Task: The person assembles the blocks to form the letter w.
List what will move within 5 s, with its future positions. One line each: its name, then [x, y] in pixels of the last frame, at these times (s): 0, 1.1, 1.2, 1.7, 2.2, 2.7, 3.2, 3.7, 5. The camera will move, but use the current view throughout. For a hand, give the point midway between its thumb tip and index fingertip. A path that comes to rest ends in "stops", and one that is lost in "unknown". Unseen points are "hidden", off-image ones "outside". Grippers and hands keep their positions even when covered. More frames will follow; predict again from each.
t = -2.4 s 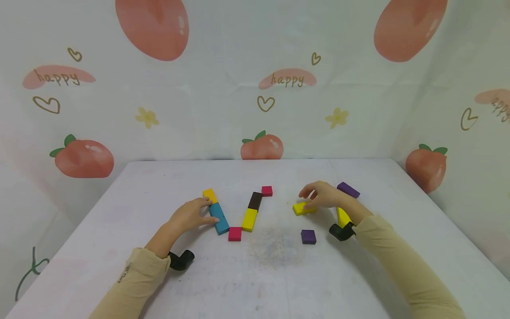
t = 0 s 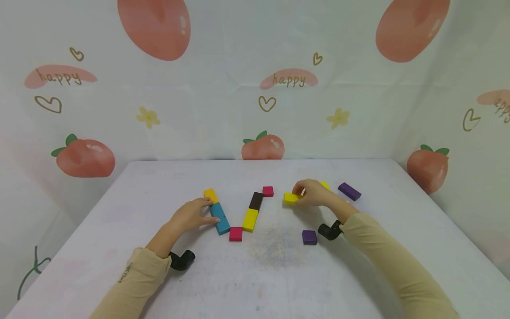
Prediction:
short yellow block: [293, 199] [284, 197] stops
right hand: [293, 201] [284, 198] [284, 198] [283, 200] stops

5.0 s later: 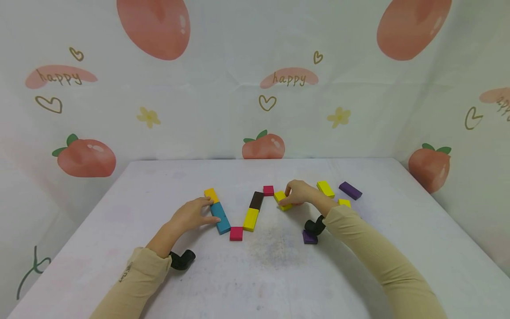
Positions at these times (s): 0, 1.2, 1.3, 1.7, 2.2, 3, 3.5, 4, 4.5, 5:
short yellow block: [326, 190] [326, 190] [326, 190] [326, 190] [325, 190] [319, 192] [311, 197] [304, 203] [300, 210] [296, 215]
right hand: [281, 202] [309, 189] [314, 187] [319, 189] [321, 190] [314, 191] [307, 196] [300, 203] [296, 210] [291, 215]

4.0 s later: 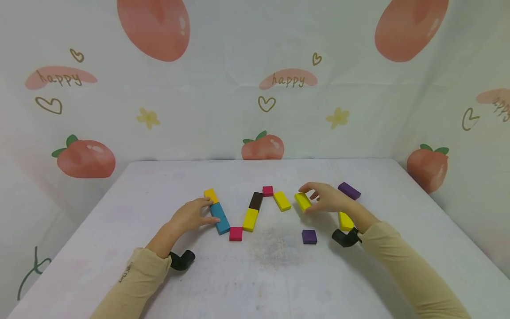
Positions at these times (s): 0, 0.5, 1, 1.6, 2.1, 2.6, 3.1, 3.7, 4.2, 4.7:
short yellow block: [304, 203] [299, 210] [295, 215] stops
right hand: [300, 203] [295, 210] [290, 216] [287, 219] [286, 219] [289, 217] [289, 217] [295, 218] [308, 233] [310, 240]

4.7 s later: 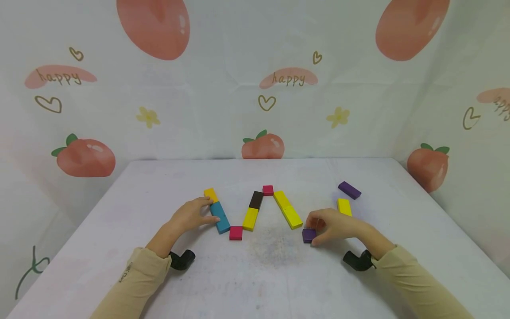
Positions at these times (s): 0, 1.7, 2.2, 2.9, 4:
right hand: [310, 239] [309, 232] [312, 229] [328, 213] [340, 215]

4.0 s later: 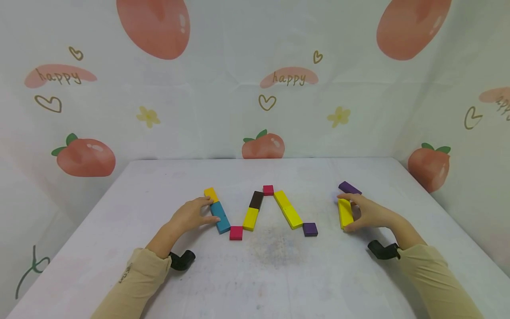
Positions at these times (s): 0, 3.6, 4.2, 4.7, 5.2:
long yellow block: [346, 214] [321, 211] stops
right hand: [341, 215] [313, 214] [319, 213] stops

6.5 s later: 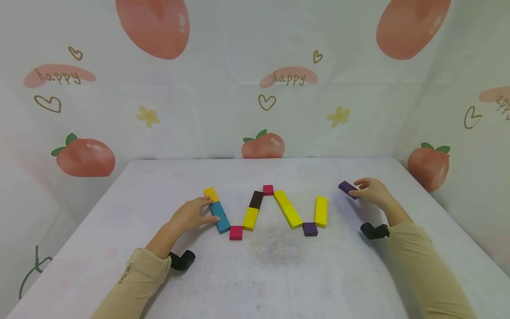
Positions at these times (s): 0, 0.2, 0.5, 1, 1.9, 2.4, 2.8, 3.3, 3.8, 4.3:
purple rectangular block: [348, 189] [349, 189] [348, 189] [348, 189] [334, 185] [327, 186] [324, 187] stops
right hand: [352, 188] [351, 190] [351, 191] [350, 191] [336, 188] [328, 189] [325, 189] stops

